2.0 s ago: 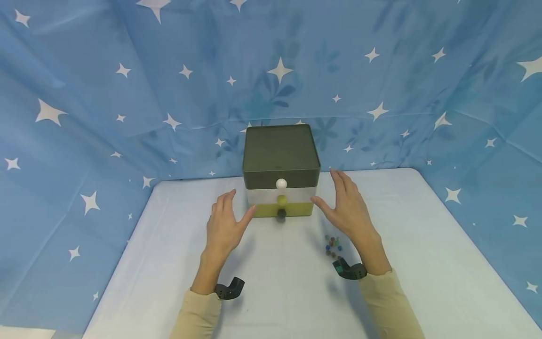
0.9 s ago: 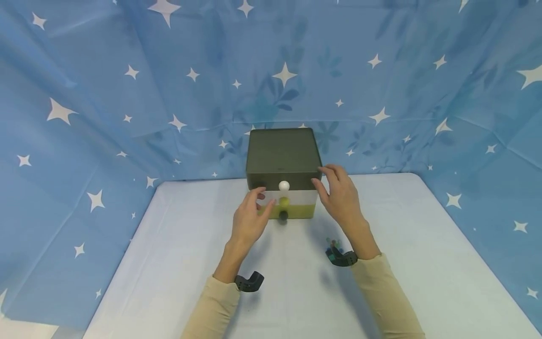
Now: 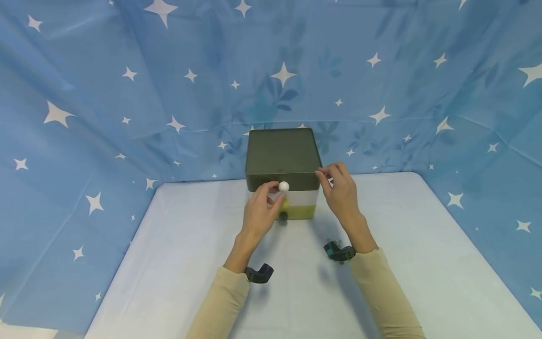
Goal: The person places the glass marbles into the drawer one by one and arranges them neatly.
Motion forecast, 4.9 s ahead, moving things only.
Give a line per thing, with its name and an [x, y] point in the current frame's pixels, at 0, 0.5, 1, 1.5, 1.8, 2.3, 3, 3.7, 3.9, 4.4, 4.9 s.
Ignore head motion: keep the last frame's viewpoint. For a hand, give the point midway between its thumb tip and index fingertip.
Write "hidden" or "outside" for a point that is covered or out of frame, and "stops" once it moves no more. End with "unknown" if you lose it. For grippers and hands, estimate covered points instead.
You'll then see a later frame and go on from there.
dark green drawer with white knob: [283, 182] [283, 182] [284, 181] [284, 181] [284, 183] [284, 185] [285, 191] [286, 196] stops
left hand: [285, 190] [289, 188] [290, 187] [290, 187] [291, 189] [291, 193] [292, 201] [292, 208] [292, 209] [271, 202] [248, 194]

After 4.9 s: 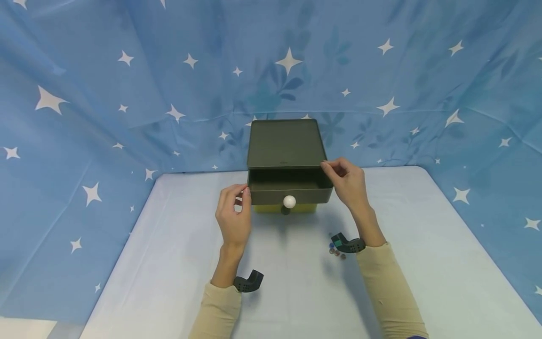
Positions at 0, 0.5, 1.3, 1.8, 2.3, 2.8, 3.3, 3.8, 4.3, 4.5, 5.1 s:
right hand: [328, 166] [328, 166] [337, 167] [344, 183] [341, 195] [339, 207] [336, 220] [333, 229] [334, 235] [334, 237] [333, 229]

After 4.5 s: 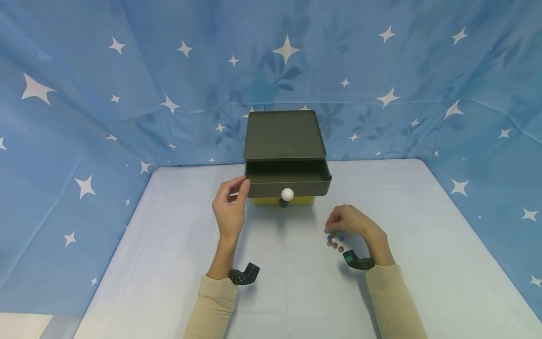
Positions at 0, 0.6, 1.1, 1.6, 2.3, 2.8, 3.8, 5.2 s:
greenish glass marble: [328, 230] [325, 226] [327, 212] [329, 201] [337, 186] [339, 180] [329, 176] [328, 177]
right hand: [332, 230] [331, 223] [331, 213] [332, 202] [343, 187] [346, 181] [334, 178] [334, 178]

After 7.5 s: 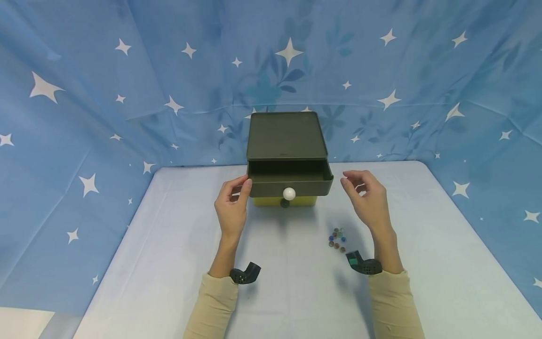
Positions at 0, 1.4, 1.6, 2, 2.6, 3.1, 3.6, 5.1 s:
right hand: [349, 177] [342, 192] [342, 193] [341, 195] [340, 206] [340, 215] [340, 223] [340, 229]

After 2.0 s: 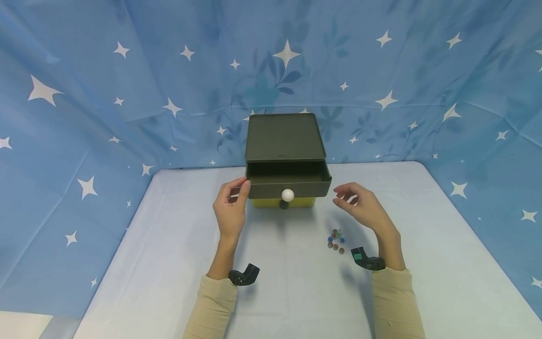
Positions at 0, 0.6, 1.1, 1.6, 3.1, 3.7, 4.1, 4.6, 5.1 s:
brownish glass marble: [335, 231] [335, 231] [335, 231] [335, 231] [334, 230] [334, 224] [334, 220] [333, 217] [334, 214]
right hand: [340, 196] [338, 206] [339, 216] [339, 223] [339, 230] [339, 222] [339, 221] [339, 219] [340, 216]

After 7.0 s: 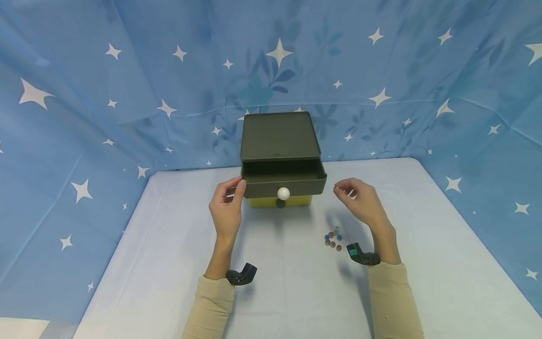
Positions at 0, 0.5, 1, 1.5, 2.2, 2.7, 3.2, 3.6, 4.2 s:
brownish glass marble: [335, 188] [334, 180] [330, 174] [324, 174] [325, 174] hidden hidden hidden hidden
right hand: [341, 189] [340, 182] [337, 175] [329, 175] [329, 175] [331, 175] [338, 174] [344, 174] [346, 177]

